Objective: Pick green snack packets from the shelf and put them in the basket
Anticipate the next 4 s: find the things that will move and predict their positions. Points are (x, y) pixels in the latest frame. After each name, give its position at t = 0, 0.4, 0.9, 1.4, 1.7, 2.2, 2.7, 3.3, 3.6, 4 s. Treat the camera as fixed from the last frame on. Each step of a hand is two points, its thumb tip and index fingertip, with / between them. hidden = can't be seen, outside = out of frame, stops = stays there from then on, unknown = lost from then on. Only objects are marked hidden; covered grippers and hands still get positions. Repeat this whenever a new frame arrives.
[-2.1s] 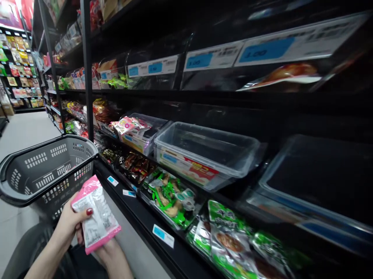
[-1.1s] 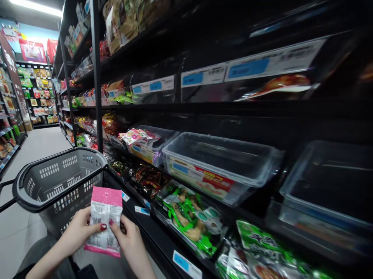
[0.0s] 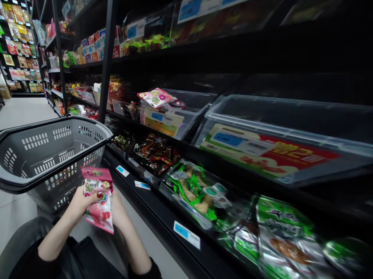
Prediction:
pink candy packet: (98, 199) (105, 199) (111, 198) (115, 195) (118, 196) (128, 208) (118, 191) (116, 192) (118, 193) (111, 236)
left hand: (103, 194)/(105, 188) (110, 203)/(109, 194) (113, 220)/(111, 193) (116, 220)/(112, 200) (112, 229)/(121, 216) (117, 228)/(118, 224) (118, 215)/(115, 206) (118, 219)/(115, 206) (119, 222)/(117, 213) (99, 250)/(111, 242)
right hand: (96, 191)/(97, 193) (107, 182)/(105, 182) (112, 178)/(111, 181) (118, 176)/(116, 178) (123, 180)/(117, 179) (130, 182)/(115, 183) (121, 178)/(120, 178) (120, 179)/(118, 179) (124, 182)/(120, 181) (120, 213)/(106, 189)

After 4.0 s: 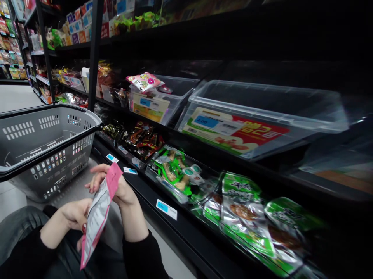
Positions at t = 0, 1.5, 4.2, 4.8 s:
pink candy packet: (99, 213) (114, 178) hidden hidden
strip of pink candy packets: (145, 81) (145, 81) (191, 4) (110, 158)
left hand: (88, 227)/(100, 219) (106, 198)/(104, 189) outside (86, 138)/(83, 124)
right hand: (107, 190)/(94, 171) (122, 158)/(108, 160) unknown

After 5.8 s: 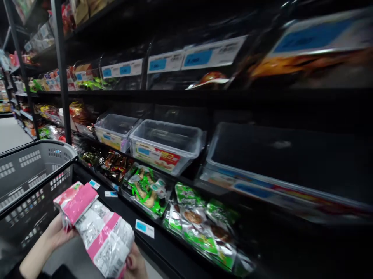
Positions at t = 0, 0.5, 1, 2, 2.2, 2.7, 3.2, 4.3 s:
strip of pink candy packets: (95, 227) (90, 225) (78, 225) (82, 247) (87, 247) (97, 243) (105, 242) (98, 237)
left hand: (74, 206)/(79, 206) (79, 221)/(83, 220) (68, 211)/(75, 206) (76, 214)/(80, 210) (66, 207)/(71, 199) (80, 220)/(87, 222) (92, 234)/(100, 233) (96, 244)/(100, 237)
right hand: (124, 256)/(111, 226) (92, 237)/(96, 218) (83, 236)/(92, 230) (84, 249)/(84, 248) (102, 272)/(98, 257) (109, 237)/(109, 232) (117, 221)/(119, 219) (102, 223)/(106, 215)

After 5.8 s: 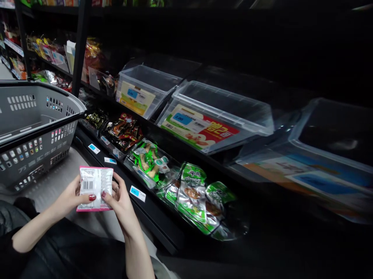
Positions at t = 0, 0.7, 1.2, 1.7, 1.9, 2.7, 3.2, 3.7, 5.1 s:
strip of pink candy packets: (96, 189) (96, 192) (92, 193) (103, 190) (96, 201) (93, 196) (90, 190) (93, 192) (93, 198)
left hand: (96, 195)/(94, 178) (95, 198)/(96, 178) (85, 198)/(92, 182) (91, 201)/(101, 179) (86, 188)/(99, 191) (91, 201)/(93, 177) (86, 179)/(94, 179) (94, 192)/(92, 173) (86, 200)/(82, 168)
right hand: (103, 193)/(110, 172) (99, 202)/(105, 179) (92, 206)/(101, 179) (104, 197)/(110, 177) (107, 192)/(120, 178) (98, 201)/(98, 179) (87, 195)/(104, 175) (102, 185)/(102, 177) (116, 194)/(112, 172)

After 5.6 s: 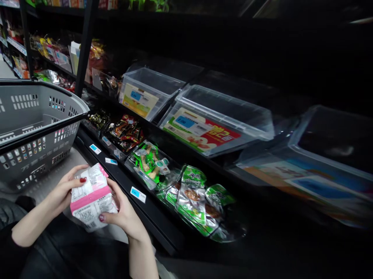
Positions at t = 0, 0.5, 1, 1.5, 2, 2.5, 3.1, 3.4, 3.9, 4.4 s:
strip of pink candy packets: (92, 198) (95, 189) (96, 189) (99, 192) (101, 207) (104, 205) (96, 187) (95, 191) (101, 206) (113, 202)
left hand: (87, 180)/(89, 166) (94, 189)/(94, 176) (96, 192)/(90, 175) (103, 221)/(102, 184) (94, 220)/(104, 197) (99, 208)/(105, 202) (87, 179)/(93, 172) (90, 181)/(95, 174) (89, 182)/(97, 177) (95, 197)/(96, 217)
right hand: (100, 220)/(104, 177) (103, 211)/(109, 174) (110, 191)/(111, 176) (112, 183)/(120, 180) (112, 191)/(109, 185) (118, 189)/(117, 184) (115, 198)/(105, 203) (107, 197)/(113, 185) (106, 207)/(111, 194) (126, 189)/(132, 183)

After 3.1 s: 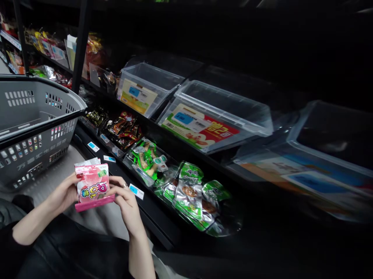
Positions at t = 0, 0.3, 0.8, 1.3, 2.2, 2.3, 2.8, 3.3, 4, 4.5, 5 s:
strip of pink candy packets: (93, 184) (93, 188) (99, 204) (110, 200) (96, 210) (98, 210) (98, 197) (94, 186) (110, 185) (104, 188) (96, 195)
left hand: (85, 177)/(91, 170) (87, 179)/(92, 172) (86, 180)/(95, 175) (93, 195)/(94, 215) (87, 200)/(100, 197) (79, 180)/(102, 190) (86, 198)/(91, 172) (96, 202)/(85, 162) (93, 193)/(97, 183) (93, 185)/(97, 189) (91, 182)/(96, 183)
right hand: (113, 195)/(103, 201) (104, 195)/(111, 183) (103, 205)/(109, 192) (124, 187)/(130, 181) (108, 192)/(102, 181) (107, 191)/(101, 182) (110, 192)/(112, 180) (95, 198)/(105, 182) (125, 188)/(124, 175) (113, 189)/(122, 182) (99, 191)/(110, 178)

